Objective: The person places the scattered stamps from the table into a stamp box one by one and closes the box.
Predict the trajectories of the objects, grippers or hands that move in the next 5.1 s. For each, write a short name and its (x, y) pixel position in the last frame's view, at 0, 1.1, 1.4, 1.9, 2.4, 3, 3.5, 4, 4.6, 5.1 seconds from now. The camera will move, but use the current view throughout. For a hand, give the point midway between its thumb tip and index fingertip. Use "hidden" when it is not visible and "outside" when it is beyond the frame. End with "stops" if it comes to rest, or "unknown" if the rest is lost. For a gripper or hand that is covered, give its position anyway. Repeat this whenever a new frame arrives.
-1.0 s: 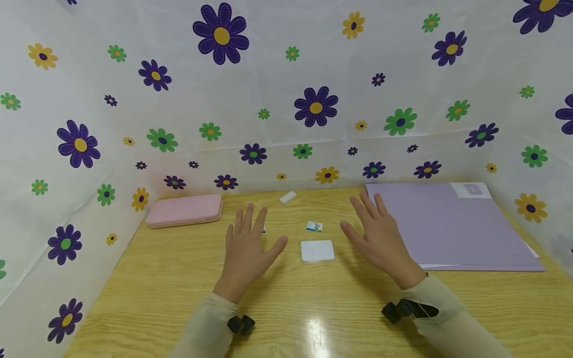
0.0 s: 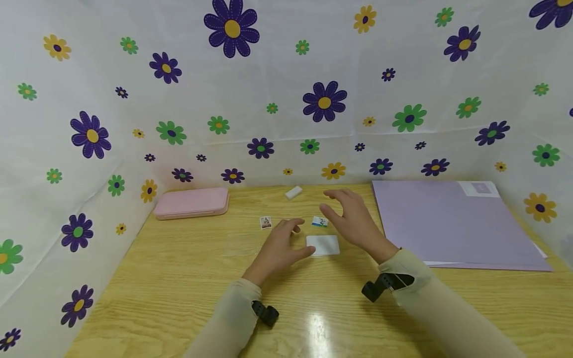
left hand: (310, 232) (313, 241) stops
right hand: (322, 199) (285, 198) (275, 202) (269, 206) (272, 211) (271, 216) (272, 217) (273, 217) (273, 215) (275, 211)

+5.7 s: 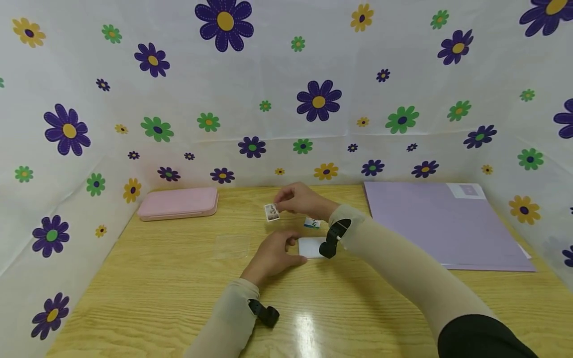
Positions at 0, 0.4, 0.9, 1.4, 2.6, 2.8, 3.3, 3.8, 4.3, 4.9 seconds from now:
brown picture stamp with white border: (271, 212) (283, 212) (299, 218) (306, 232) (306, 244) stops
right hand: (277, 206) (290, 206) (304, 212) (312, 225) (311, 239) stops

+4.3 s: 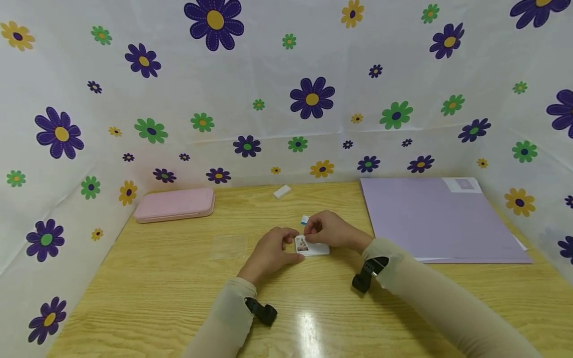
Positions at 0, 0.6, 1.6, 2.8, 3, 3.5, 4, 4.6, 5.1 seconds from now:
right hand: (307, 237) (306, 237) (310, 223) (314, 217) (315, 218) (316, 218) (315, 218) (316, 214) (316, 211)

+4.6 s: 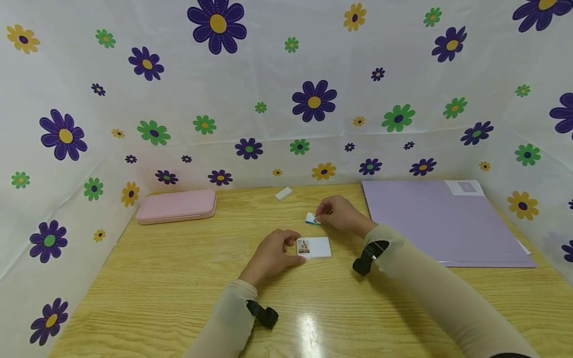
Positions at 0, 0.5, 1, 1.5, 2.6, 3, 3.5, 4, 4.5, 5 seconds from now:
white and blue-green stamp: (313, 219) (312, 215) (314, 221) (319, 236) (319, 245) stops
right hand: (318, 216) (318, 213) (319, 219) (324, 230) (322, 239) (322, 240) (322, 240) (322, 237) (323, 233) (316, 228)

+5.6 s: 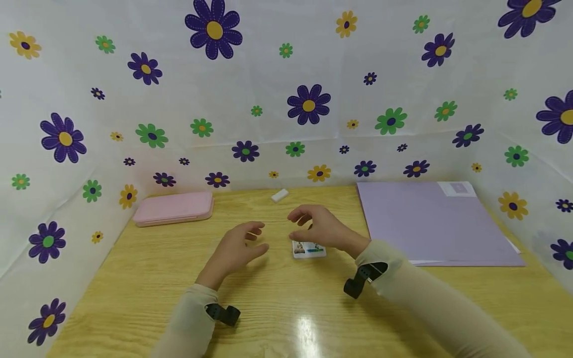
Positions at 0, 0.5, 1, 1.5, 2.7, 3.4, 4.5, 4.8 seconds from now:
clear plastic box lid: (228, 249) (228, 249) (228, 249) (228, 249) (228, 250) (228, 247) (272, 233) (287, 231)
left hand: (269, 233) (250, 234) (228, 241) (222, 243) (222, 247) (222, 243) (263, 232) (277, 232)
right hand: (290, 227) (268, 232) (251, 239) (242, 241) (240, 246) (242, 241) (285, 228) (300, 227)

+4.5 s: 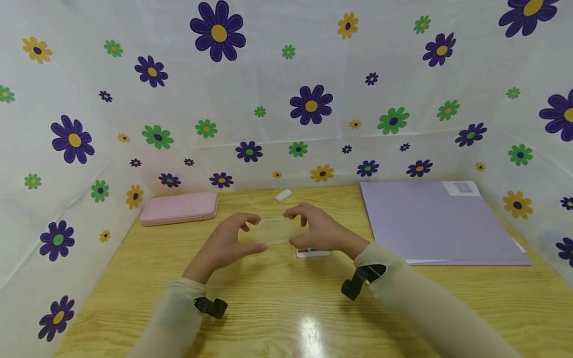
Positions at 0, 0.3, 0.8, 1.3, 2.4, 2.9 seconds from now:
clear plastic box lid: (275, 232) (290, 230) (308, 234) (312, 242) (313, 247) (313, 247)
left hand: (267, 231) (281, 231) (298, 234) (301, 240) (304, 245) (304, 245)
right hand: (288, 227) (303, 226) (320, 231) (323, 238) (324, 244) (324, 244)

